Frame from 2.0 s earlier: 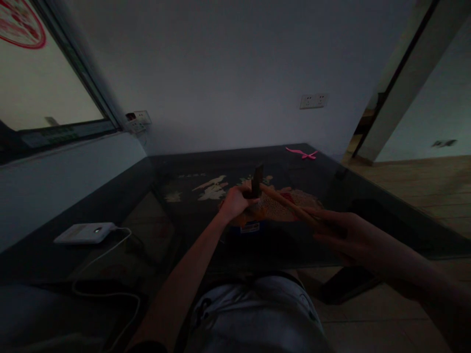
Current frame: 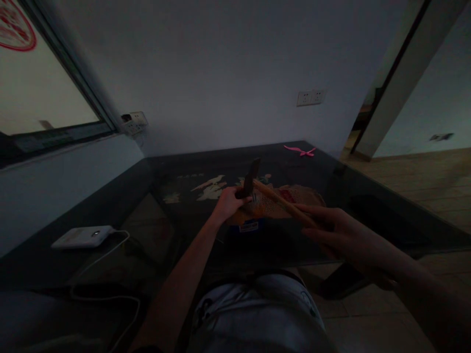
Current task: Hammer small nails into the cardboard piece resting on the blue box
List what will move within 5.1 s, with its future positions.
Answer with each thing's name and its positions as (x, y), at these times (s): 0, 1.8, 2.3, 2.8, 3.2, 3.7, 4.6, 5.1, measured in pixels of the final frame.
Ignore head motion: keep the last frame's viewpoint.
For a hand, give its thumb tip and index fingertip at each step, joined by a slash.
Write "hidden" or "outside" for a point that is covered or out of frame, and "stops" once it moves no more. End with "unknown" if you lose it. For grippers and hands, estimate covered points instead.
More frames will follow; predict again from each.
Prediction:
wooden-handled hammer: (282, 202) (307, 203) (318, 202) (318, 198) (322, 183) (312, 184) (305, 184) (308, 182)
small metal nail: hidden hidden hidden hidden (204, 210) (258, 190) (257, 195) (257, 195)
left hand: (251, 198)/(251, 194) (250, 196)/(249, 192) (216, 240)/(218, 235) (210, 232)/(214, 230) (201, 211)/(203, 210) (258, 188)/(254, 186) (257, 195)/(255, 192) (257, 196)/(254, 193)
right hand: (301, 230)/(287, 206) (324, 240)/(313, 212) (335, 240)/(328, 215) (333, 235)/(326, 212) (333, 215)/(327, 195) (320, 208)/(315, 192) (311, 207)/(306, 190) (329, 219)/(315, 190)

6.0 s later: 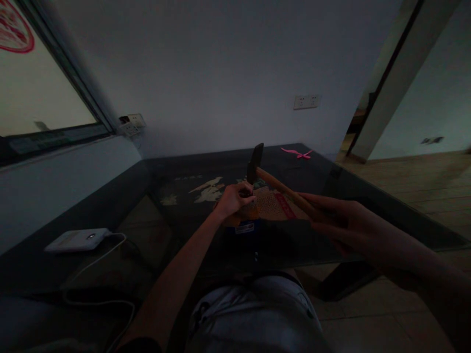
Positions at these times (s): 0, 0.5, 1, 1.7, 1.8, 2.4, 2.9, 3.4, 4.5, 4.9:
right hand: (305, 225)/(289, 197) (306, 229)/(288, 201) (307, 230)/(290, 203) (306, 230)/(290, 203) (307, 230)/(291, 204) (308, 229)/(293, 202) (307, 228)/(292, 205) stops

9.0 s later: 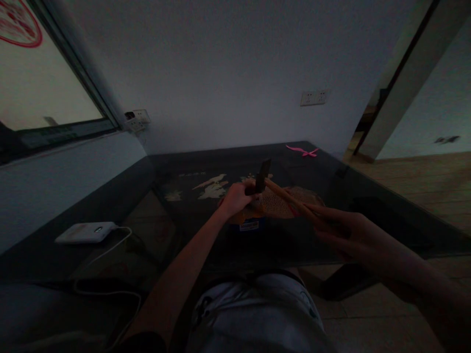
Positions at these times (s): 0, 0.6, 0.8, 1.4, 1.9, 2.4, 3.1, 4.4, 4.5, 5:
wooden-handled hammer: (293, 200) (299, 196) (294, 201) (309, 202) (323, 208) (322, 221) (285, 211) (284, 204) (282, 209) (320, 204)
left hand: (259, 195)/(260, 192) (260, 195)/(258, 194) (259, 195)/(259, 192) (260, 194)/(258, 193) (260, 187)/(257, 176) (244, 195)/(242, 189) (252, 197)/(251, 194) (252, 197)/(252, 195) (252, 198)/(251, 195) (240, 197)/(239, 182)
right hand: (312, 231)/(297, 208) (317, 230)/(304, 202) (313, 231)/(300, 207) (319, 235)/(314, 210) (335, 253)/(322, 227) (329, 271)/(319, 238) (297, 235)/(284, 207) (295, 232)/(283, 204) (294, 235)/(282, 207) (340, 246)/(322, 218)

